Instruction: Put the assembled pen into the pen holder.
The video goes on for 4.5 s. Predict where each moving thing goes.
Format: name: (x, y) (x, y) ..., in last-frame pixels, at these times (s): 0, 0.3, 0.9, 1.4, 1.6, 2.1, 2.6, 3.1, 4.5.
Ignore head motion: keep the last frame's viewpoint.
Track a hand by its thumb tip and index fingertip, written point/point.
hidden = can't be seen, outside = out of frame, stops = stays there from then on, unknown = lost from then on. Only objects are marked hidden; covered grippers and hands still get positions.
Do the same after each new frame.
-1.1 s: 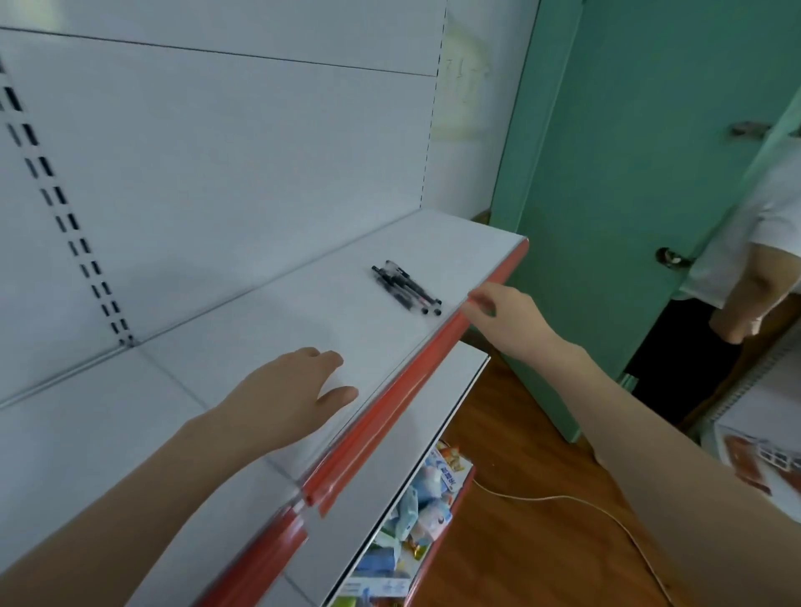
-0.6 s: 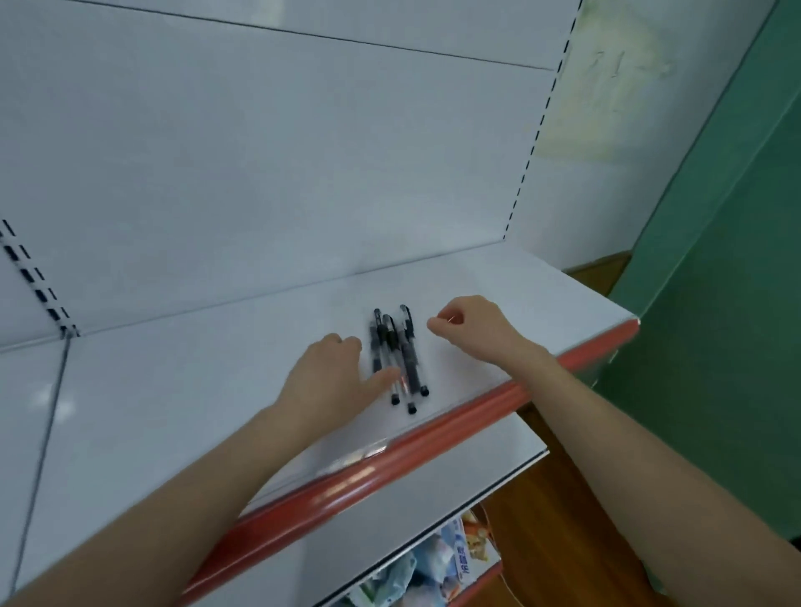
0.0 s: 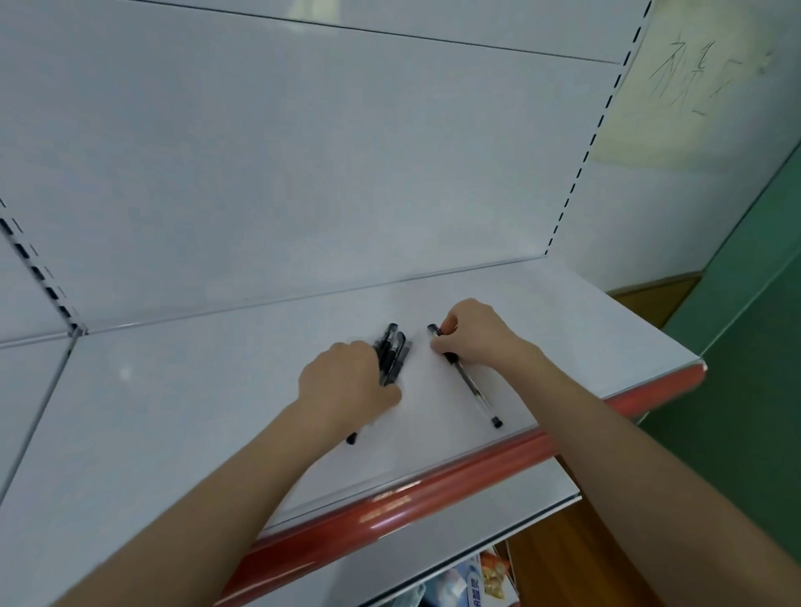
black-capped gel pen: (464, 375) (467, 333) (258, 367) hidden hidden hidden hidden hidden hidden
left hand: (389, 375)/(364, 377) (376, 362)/(360, 372) (247, 477)/(256, 492) unknown
right hand: (440, 345)/(452, 345) (461, 282)/(463, 284) (256, 321)/(246, 310) unknown

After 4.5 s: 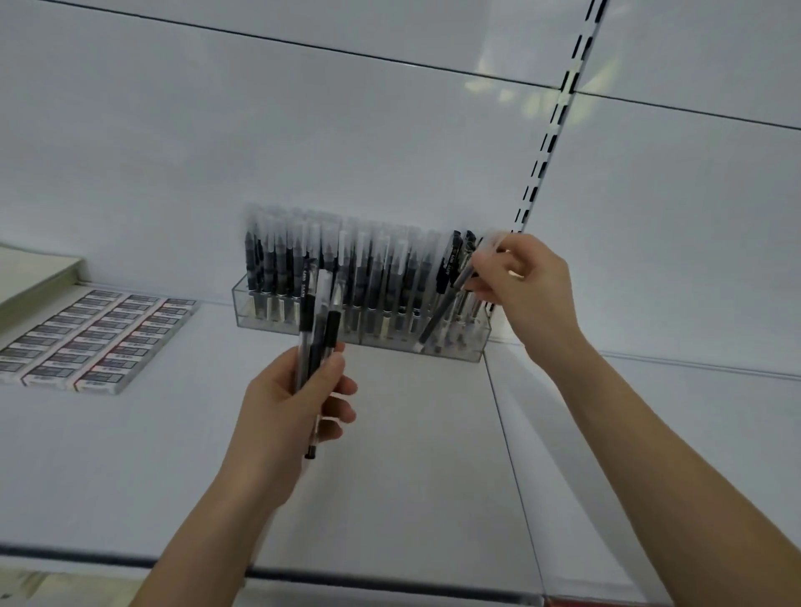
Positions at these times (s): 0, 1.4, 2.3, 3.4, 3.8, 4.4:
gray pen with frosted cap: (453, 294) (412, 292) hidden hidden hidden hidden
black-capped gel pen: (328, 353) (327, 341) (487, 267) hidden hidden hidden
gray pen with frosted cap: (317, 344) (305, 333) (360, 337) (460, 272) (424, 278) hidden
black-capped gel pen: (304, 360) (284, 337) (344, 345) (329, 342) (328, 341) (420, 354)
left hand: (338, 355)/(351, 351) (325, 347)/(333, 339) (359, 350)/(367, 363) (343, 343)/(349, 364) (325, 351)/(344, 344) (419, 374)/(426, 345)
right hand: (477, 253)/(477, 254) (413, 255)/(418, 266) (501, 228)/(508, 226) (501, 226)/(503, 225) (434, 238)/(433, 242) (452, 304)/(449, 307)

